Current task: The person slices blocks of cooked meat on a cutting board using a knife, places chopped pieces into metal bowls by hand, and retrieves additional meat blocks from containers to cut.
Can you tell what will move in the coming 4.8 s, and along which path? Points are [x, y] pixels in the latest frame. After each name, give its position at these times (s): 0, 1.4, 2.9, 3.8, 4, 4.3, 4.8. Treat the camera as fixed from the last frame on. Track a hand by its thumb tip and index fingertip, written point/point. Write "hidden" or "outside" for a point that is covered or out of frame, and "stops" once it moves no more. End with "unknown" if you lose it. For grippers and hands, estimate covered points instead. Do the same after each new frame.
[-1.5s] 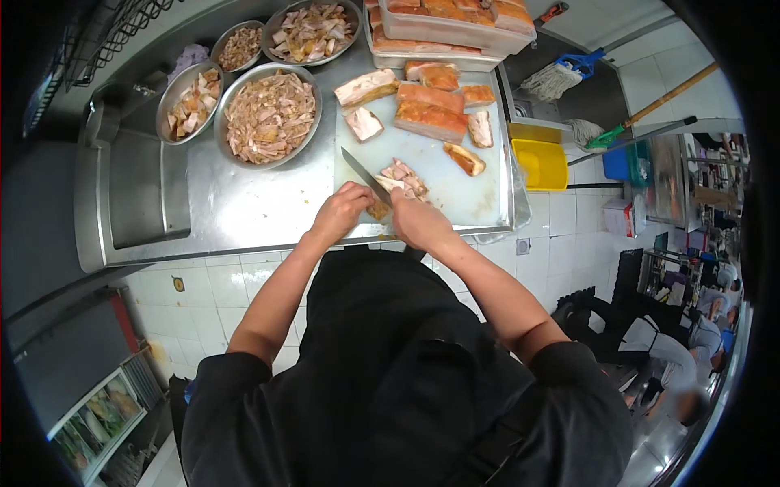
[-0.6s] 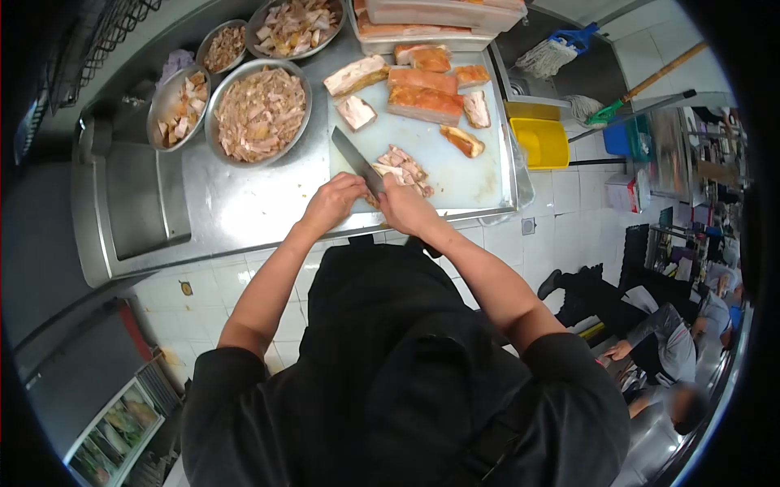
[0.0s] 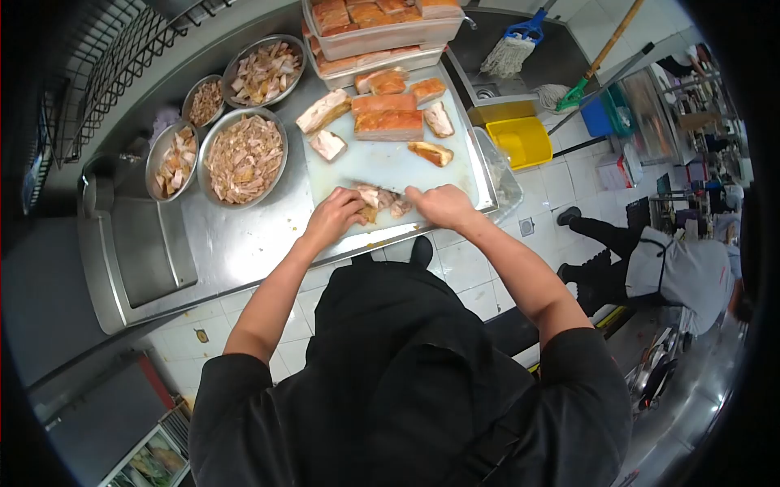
kitchen cleaver: [392, 192] [409, 182] [393, 185] [405, 178] [403, 179] [395, 182] [393, 177]
pile of chopped meat: [379, 202] [394, 207] [383, 205] [387, 195] stops
left hand: [363, 216]/[361, 203] [390, 208]/[396, 202] [383, 193]/[386, 188] [389, 205]/[383, 159] [385, 205]/[381, 163] [382, 190]/[382, 165] [382, 184]/[384, 176]
right hand: [427, 199]/[420, 189] [413, 219]/[419, 213] [393, 217]/[406, 206] [413, 216]/[419, 207] [408, 220]/[415, 212] [402, 225]/[411, 209] [400, 217]/[405, 212]

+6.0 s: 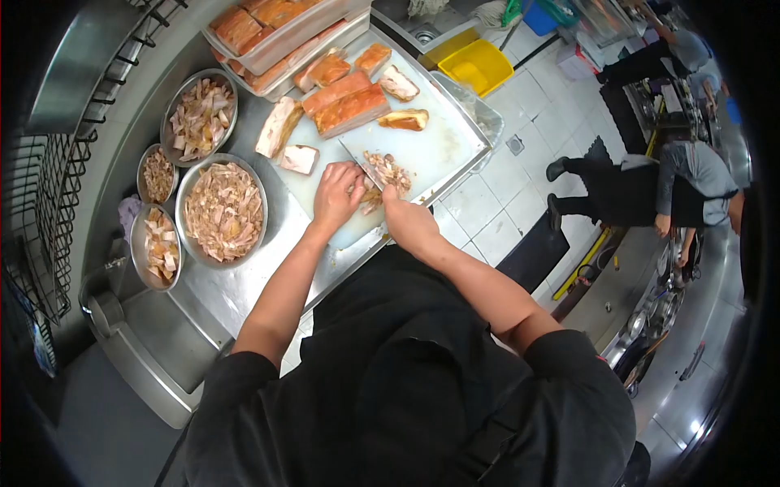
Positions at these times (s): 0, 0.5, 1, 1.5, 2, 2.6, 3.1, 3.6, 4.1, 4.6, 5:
kitchen cleaver: [366, 172] [374, 170] [364, 169] [373, 166] [351, 178] [352, 182] [352, 195] [345, 192] [341, 192] [344, 203] [340, 202]
left hand: [360, 176]/[359, 169] [361, 183]/[360, 177] [357, 183]/[358, 176] [354, 182]/[354, 172] [347, 188]/[348, 182] [349, 199]/[350, 188] [344, 197]/[345, 191] [340, 201]/[343, 195] [336, 206]/[339, 199] stops
right hand: [395, 205]/[395, 197] [407, 210]/[406, 198] [394, 199]/[395, 192] [400, 195]/[402, 187] [381, 209]/[381, 201] [386, 211]/[384, 200] [391, 225]/[389, 217] [386, 222]/[383, 211] [380, 216]/[376, 206] [389, 229]/[383, 219] [379, 222]/[375, 213]

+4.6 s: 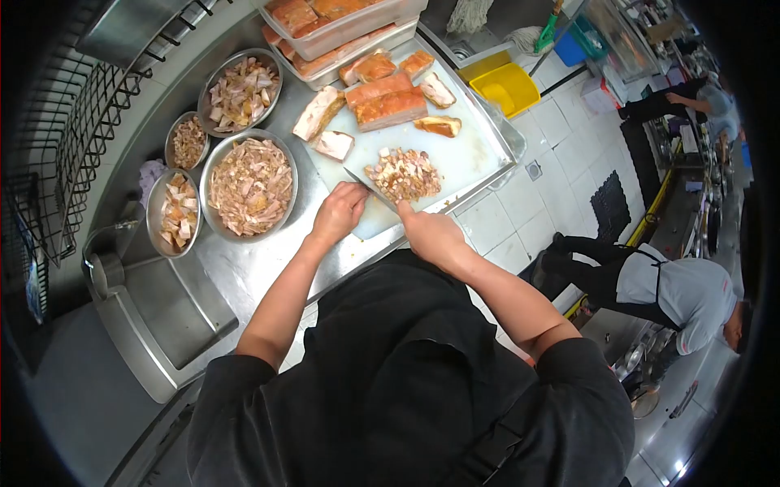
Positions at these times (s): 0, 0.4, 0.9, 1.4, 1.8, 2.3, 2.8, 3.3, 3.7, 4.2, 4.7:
kitchen cleaver: [375, 192] [371, 191] [372, 191] [364, 193] [395, 182] [426, 168] [481, 191] [440, 204] [447, 205] [210, 162] [337, 151]
pile of chopped meat: [403, 175] [403, 175] [403, 175] [403, 175] [405, 176] [414, 185] [423, 178] [391, 182] [401, 165] [172, 147] [364, 162]
left hand: [362, 196]/[365, 190] [361, 197]/[364, 190] [352, 201]/[354, 197] [354, 199]/[356, 195] [357, 199]/[363, 191] [407, 177]/[396, 155] [443, 200]/[419, 147] [430, 156]/[413, 141] [428, 142]/[418, 126] [190, 113]/[191, 108] [174, 113]/[173, 110]
right hand: [416, 223]/[411, 214] [406, 216]/[403, 207] [412, 222]/[405, 209] [398, 224]/[395, 212] [426, 216]/[425, 205] [461, 197]/[464, 189] [493, 207]/[493, 210] [442, 203]/[442, 201] [444, 200]/[444, 196] [206, 155]/[211, 158] [357, 187]/[362, 181]

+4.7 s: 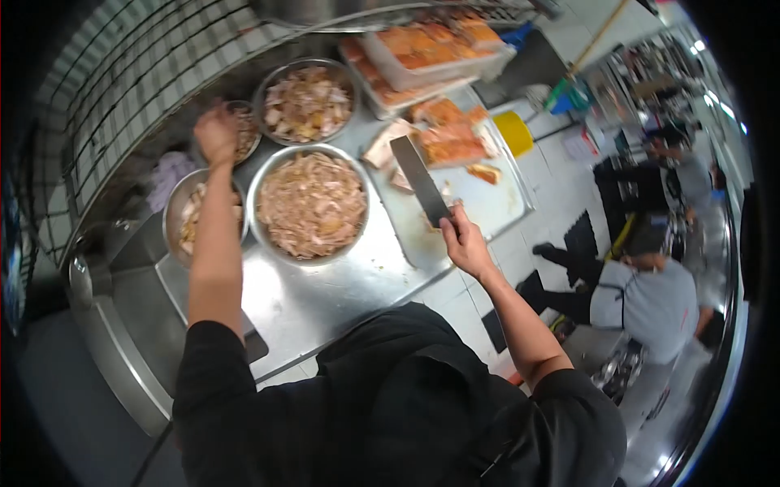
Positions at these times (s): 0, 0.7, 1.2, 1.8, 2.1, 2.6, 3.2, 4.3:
kitchen cleaver: [423, 186] [483, 226] [460, 226] [289, 163] [367, 174] [507, 199] [504, 189] [477, 205]
pile of chopped meat: [448, 201] [450, 228] [453, 222] [236, 132] stops
narrow golden-skinned meat strip: [484, 173] [484, 173] [484, 173] [484, 173] [484, 173] [484, 173] [471, 196] [464, 207]
left hand: [227, 101]/[223, 98] [458, 249]/[435, 191] [471, 211]/[450, 192] [233, 109]/[233, 112] [220, 108]/[215, 116] [465, 149]/[468, 141] [476, 215]/[477, 199] [466, 213]/[467, 208]
right hand: [440, 222]/[443, 217] [501, 249]/[502, 245] [468, 249]/[463, 250] [303, 162]/[301, 161] [403, 198]/[414, 195] [527, 222]/[532, 219] [528, 211]/[526, 204] [503, 221]/[499, 216]

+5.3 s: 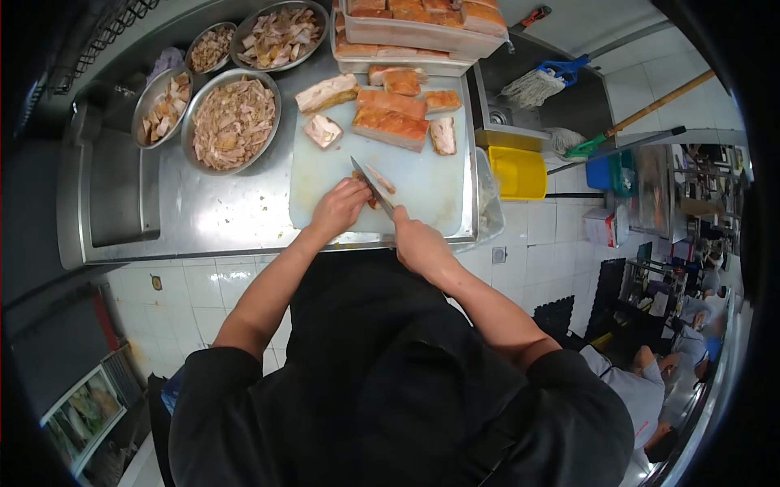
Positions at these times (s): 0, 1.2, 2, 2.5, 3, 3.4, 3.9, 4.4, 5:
kitchen cleaver: [377, 191] [374, 179] [398, 171] [410, 207] [397, 192] [393, 183] [384, 180] [383, 182] [371, 178]
narrow golden-skinned meat strip: [373, 189] [373, 189] [379, 193] [380, 209] [381, 208] [376, 208] [370, 206] [365, 203] [377, 203]
left hand: [361, 196]/[368, 189] [359, 199]/[364, 192] [366, 195]/[381, 177] [378, 217]/[387, 197] [374, 211]/[387, 204] [370, 210]/[382, 201] [364, 209]/[375, 201] [358, 205]/[368, 197] [349, 206]/[358, 201]
right hand: [405, 232]/[403, 219] [395, 227]/[400, 214] [410, 217]/[417, 210] [412, 248]/[423, 239] [400, 230]/[404, 224] [386, 226]/[394, 221] [380, 226]/[388, 219] [379, 224]/[388, 217] [366, 220]/[375, 212]

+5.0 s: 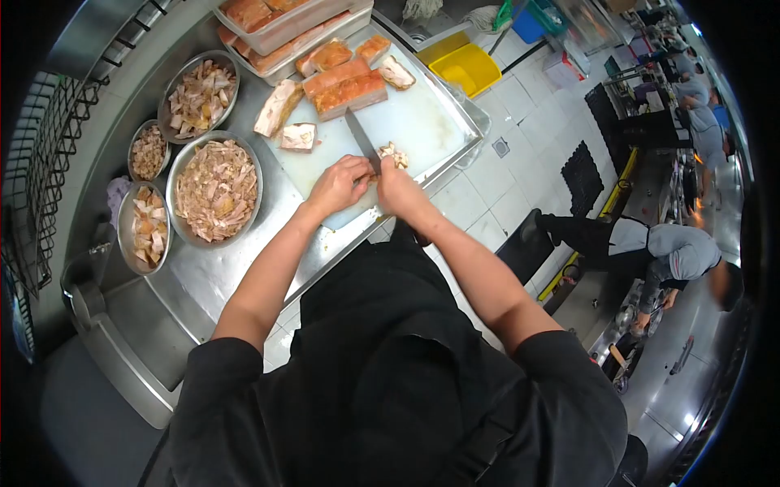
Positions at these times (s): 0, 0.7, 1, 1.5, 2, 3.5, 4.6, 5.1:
kitchen cleaver: [366, 145] [357, 151] [385, 146] [410, 182] [335, 161] [364, 163] [386, 157] [456, 124]
narrow golden-skinned meat strip: [385, 161] [384, 158] [370, 170] [393, 158] [308, 146] hidden hidden hidden
left hand: [365, 180]/[369, 170] [352, 179]/[357, 174] [349, 173]/[354, 164] [407, 152]/[372, 132] [282, 132]/[288, 123] [331, 150]/[324, 127] [176, 95]/[176, 94] [399, 76]/[408, 67]
right hand: [387, 181]/[389, 170] [376, 191]/[378, 176] [399, 178]/[406, 166] [411, 196]/[410, 192] [378, 198]/[379, 181] [373, 180]/[371, 178] [412, 187]/[418, 184] [469, 144]/[475, 146]

